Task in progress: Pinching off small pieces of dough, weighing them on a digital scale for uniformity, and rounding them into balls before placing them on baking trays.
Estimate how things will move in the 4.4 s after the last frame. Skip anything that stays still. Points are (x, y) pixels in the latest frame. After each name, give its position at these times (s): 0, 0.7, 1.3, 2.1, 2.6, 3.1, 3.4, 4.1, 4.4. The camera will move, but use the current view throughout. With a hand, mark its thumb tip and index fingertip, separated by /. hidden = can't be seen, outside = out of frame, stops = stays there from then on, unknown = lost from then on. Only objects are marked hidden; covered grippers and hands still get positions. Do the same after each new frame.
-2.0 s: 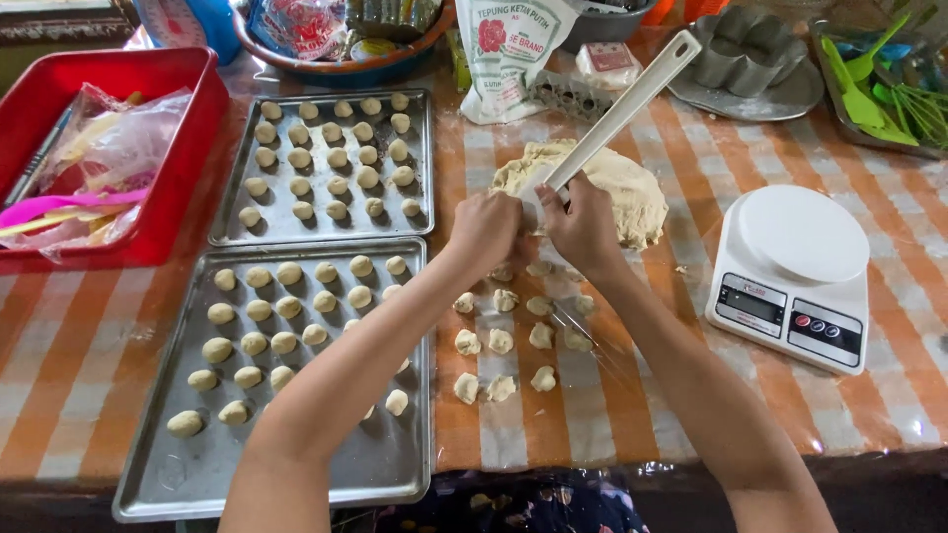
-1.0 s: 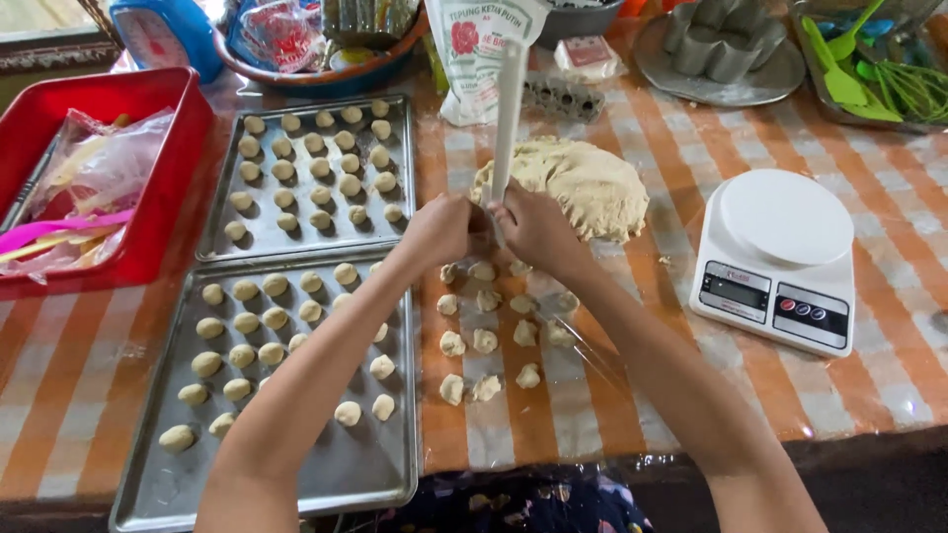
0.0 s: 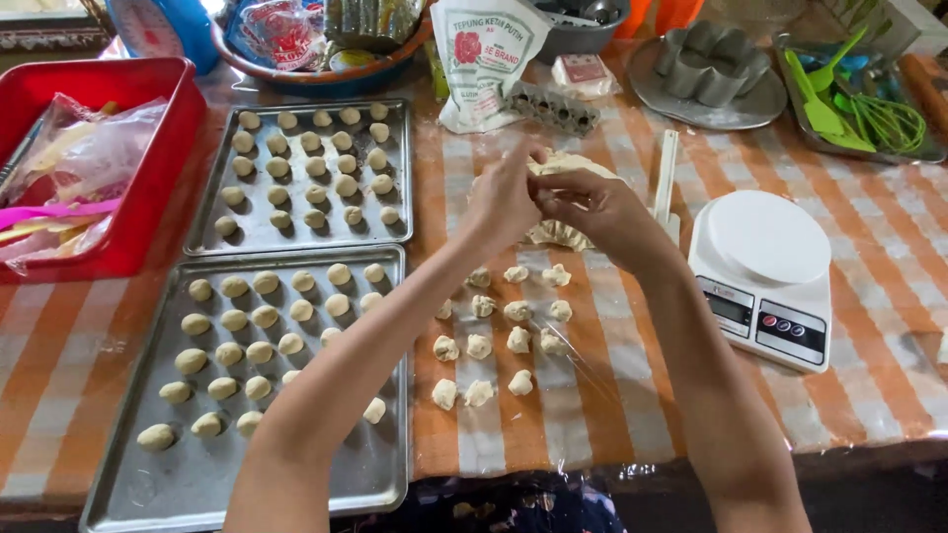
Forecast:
white plastic spatula: (664, 192) (664, 192) (664, 192) (664, 192) (665, 183) (646, 184) (688, 119) (684, 140) (696, 136)
small dough piece: (535, 169) (662, 192) (765, 211) (647, 304) (557, 375) stops
left hand: (549, 212)/(546, 165) (470, 226)/(475, 234) (465, 228)/(473, 236) (484, 244)/(481, 235) (528, 217)/(533, 213) (590, 241)/(607, 216) (607, 249)/(615, 248) (619, 253)/(620, 266) (615, 267)/(613, 268)
right hand: (541, 208)/(533, 181) (771, 208)/(767, 204) (784, 206)/(798, 167) (550, 400)/(544, 387) (650, 221)/(646, 215) (641, 197)/(662, 168) (676, 155)/(680, 152) (634, 186)/(639, 189) (647, 178)/(651, 173)

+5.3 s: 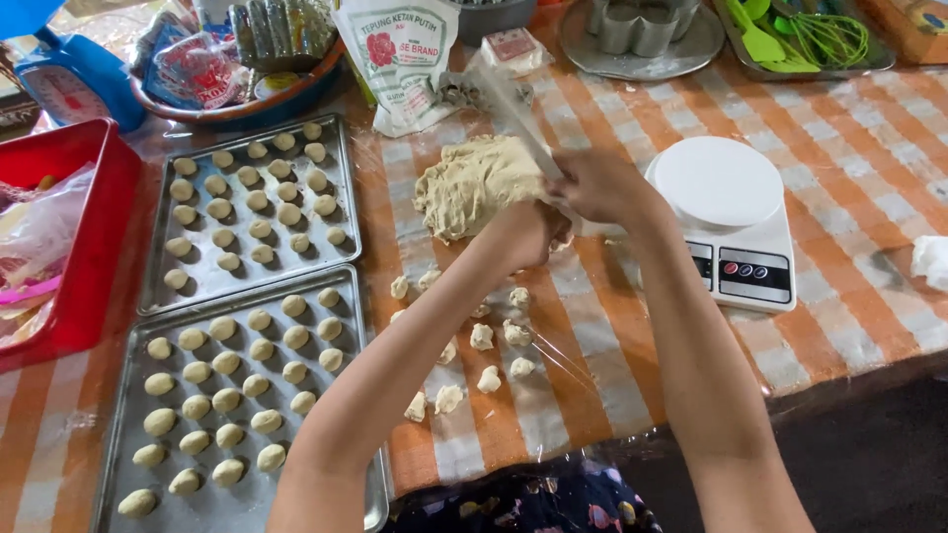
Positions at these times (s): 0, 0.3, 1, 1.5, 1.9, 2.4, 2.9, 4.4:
white plastic spatula: (530, 141) (573, 101) (592, 164) (599, 172) (599, 172) (599, 172) (599, 172) (597, 71)
small dough piece: hidden hidden (557, 187) hidden hidden hidden (535, 264) (556, 255)
left hand: (543, 247)/(554, 244) (545, 252)/(547, 254) (553, 219)/(559, 202) (504, 189)/(489, 192) (408, 229)/(414, 235) (405, 225)/(411, 233) (423, 223)/(420, 217) (466, 222)/(473, 232)
right hand: (548, 188)/(551, 185) (537, 161)/(545, 165) (594, 179)/(585, 149) (671, 152)/(658, 136) (708, 181)/(713, 163) (709, 179)/(711, 170) (536, 263)/(536, 260) (537, 140)/(549, 128)

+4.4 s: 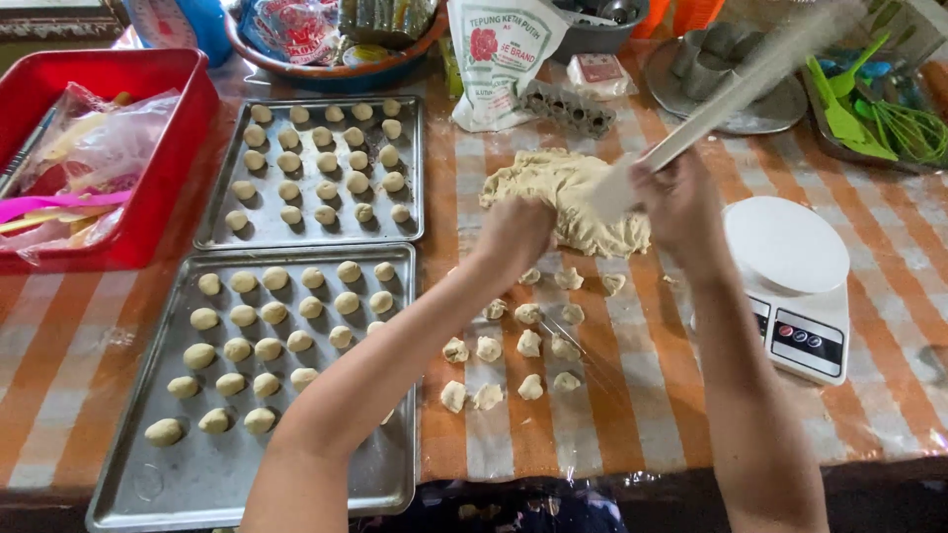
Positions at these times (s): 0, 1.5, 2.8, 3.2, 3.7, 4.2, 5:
white plastic spatula: (711, 116) (587, 137) (579, 143) (500, 155) (563, 145) (579, 130) (698, 191)
small dough piece: hidden hidden hidden hidden hidden (486, 189) (576, 172)
left hand: (529, 230)/(533, 241) (522, 244)/(521, 241) (495, 239)/(491, 241) (497, 241)/(491, 240) (494, 238)/(484, 235) (483, 194)/(489, 189) (603, 195)/(592, 172)
right hand: (632, 168)/(644, 159) (548, 193)/(552, 180) (536, 197)/(543, 175) (502, 220)/(509, 199) (523, 204)/(530, 207) (525, 210)/(534, 207) (591, 208)/(586, 173)

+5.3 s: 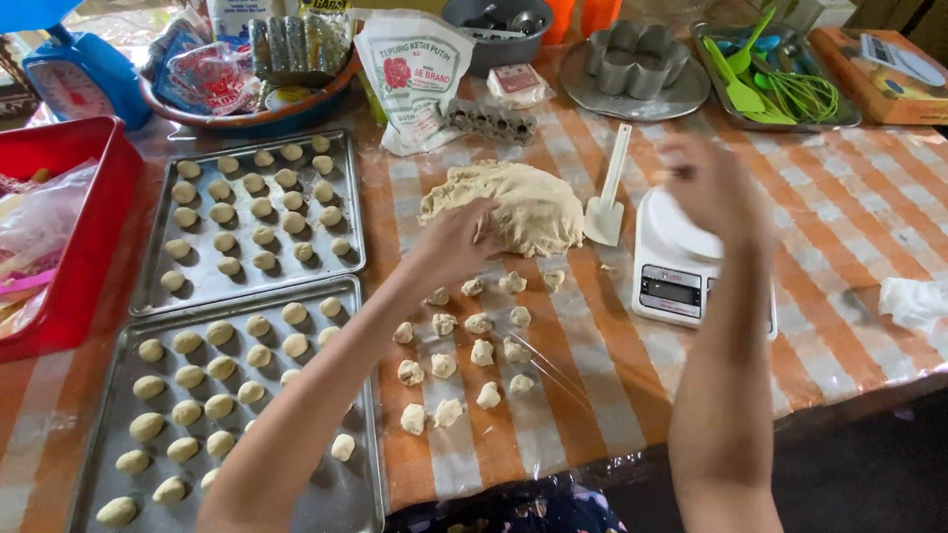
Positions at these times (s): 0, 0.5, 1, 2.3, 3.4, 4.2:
white plastic spatula: (610, 185) (610, 185) (610, 185) (610, 182) (479, 157) (466, 164)
small dough piece: (662, 176) (718, 214) (716, 210) (555, 332) stops
left hand: (503, 247)/(500, 212) (408, 255)/(416, 263) (408, 253)/(413, 262) (452, 253)/(453, 246) (447, 263)/(440, 264) (438, 263)/(437, 262)
right hand: (672, 185)/(658, 153) (788, 215)/(757, 176) (704, 223)/(697, 217) (596, 226)/(592, 209) (470, 212)/(473, 196) (448, 225)/(462, 223)

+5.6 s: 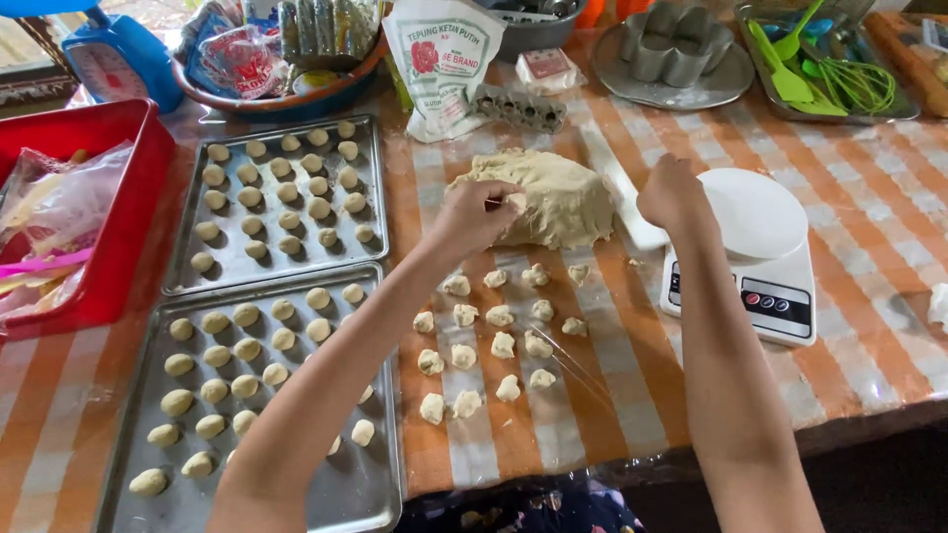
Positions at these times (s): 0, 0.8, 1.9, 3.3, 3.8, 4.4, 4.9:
small dough piece: (515, 201) (739, 189) (592, 335) (582, 368) hidden hidden (584, 373)
left hand: (513, 210)/(521, 202) (399, 244)/(411, 250) (399, 232)/(415, 242) (412, 248)/(424, 261) (450, 388)/(468, 349) (426, 424)/(443, 401) (415, 437)/(450, 361)
right hand: (652, 202)/(666, 181) (732, 189)/(743, 189) (591, 349)/(583, 332) (576, 376)/(574, 352) (566, 401)/(545, 362) (561, 383)/(561, 343) (587, 389)/(589, 334)

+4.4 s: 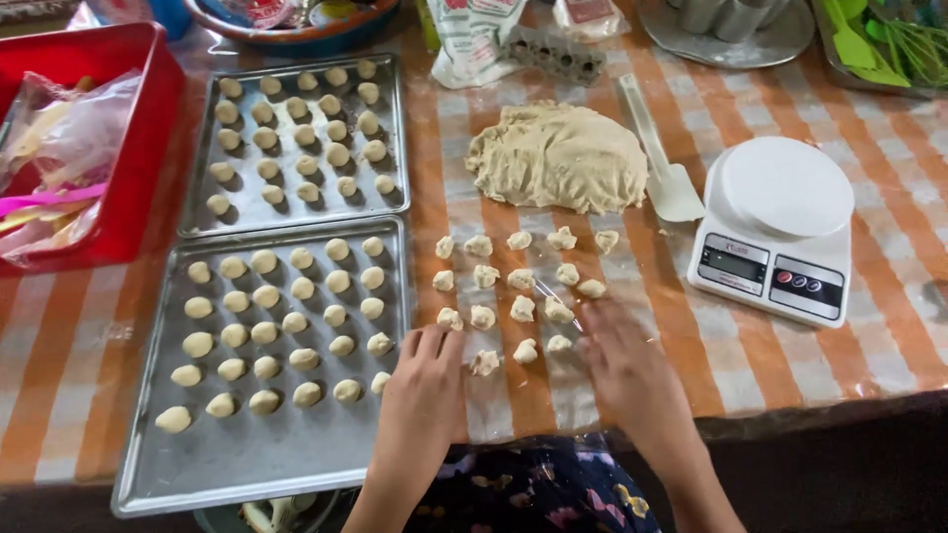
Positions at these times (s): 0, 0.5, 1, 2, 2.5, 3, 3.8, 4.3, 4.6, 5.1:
small dough piece: hidden (604, 334) (613, 304) hidden hidden (620, 322) stops
small dough piece: (443, 280) (443, 280) (443, 280) (443, 280) (442, 258) (441, 236) (435, 241) stops
small dough piece: (486, 275) (486, 275) (486, 275) (486, 275) (471, 273) (470, 249) stops
small dough piece: (518, 240) (518, 240) (518, 240) (518, 240) (518, 240) (518, 240) (501, 229) stops
small dough piece: (481, 317) (481, 317) (481, 317) (481, 317) (481, 317) (481, 317) (491, 290) stops
small dough piece: (449, 318) (449, 318) (449, 318) (449, 318) (449, 318) (449, 318) (451, 303) (452, 293) (450, 289) (444, 282)
left hand: (446, 374)/(464, 353) (434, 385)/(471, 315) (420, 399)/(465, 317) (441, 195)/(447, 201) (439, 288)/(442, 296) (430, 265)/(432, 260) (462, 280)/(469, 288) (433, 312)/(457, 301) (430, 303)/(442, 293) (436, 339)/(449, 329)
right hand: (583, 343)/(585, 303) (609, 350)/(615, 296) (621, 315)/(631, 263) (482, 234)/(481, 229) (487, 289)/(477, 285) (521, 240)/(479, 236) (503, 235)/(497, 231) (536, 289)/(523, 286) (530, 266)/(512, 269) (554, 221)/(544, 224)

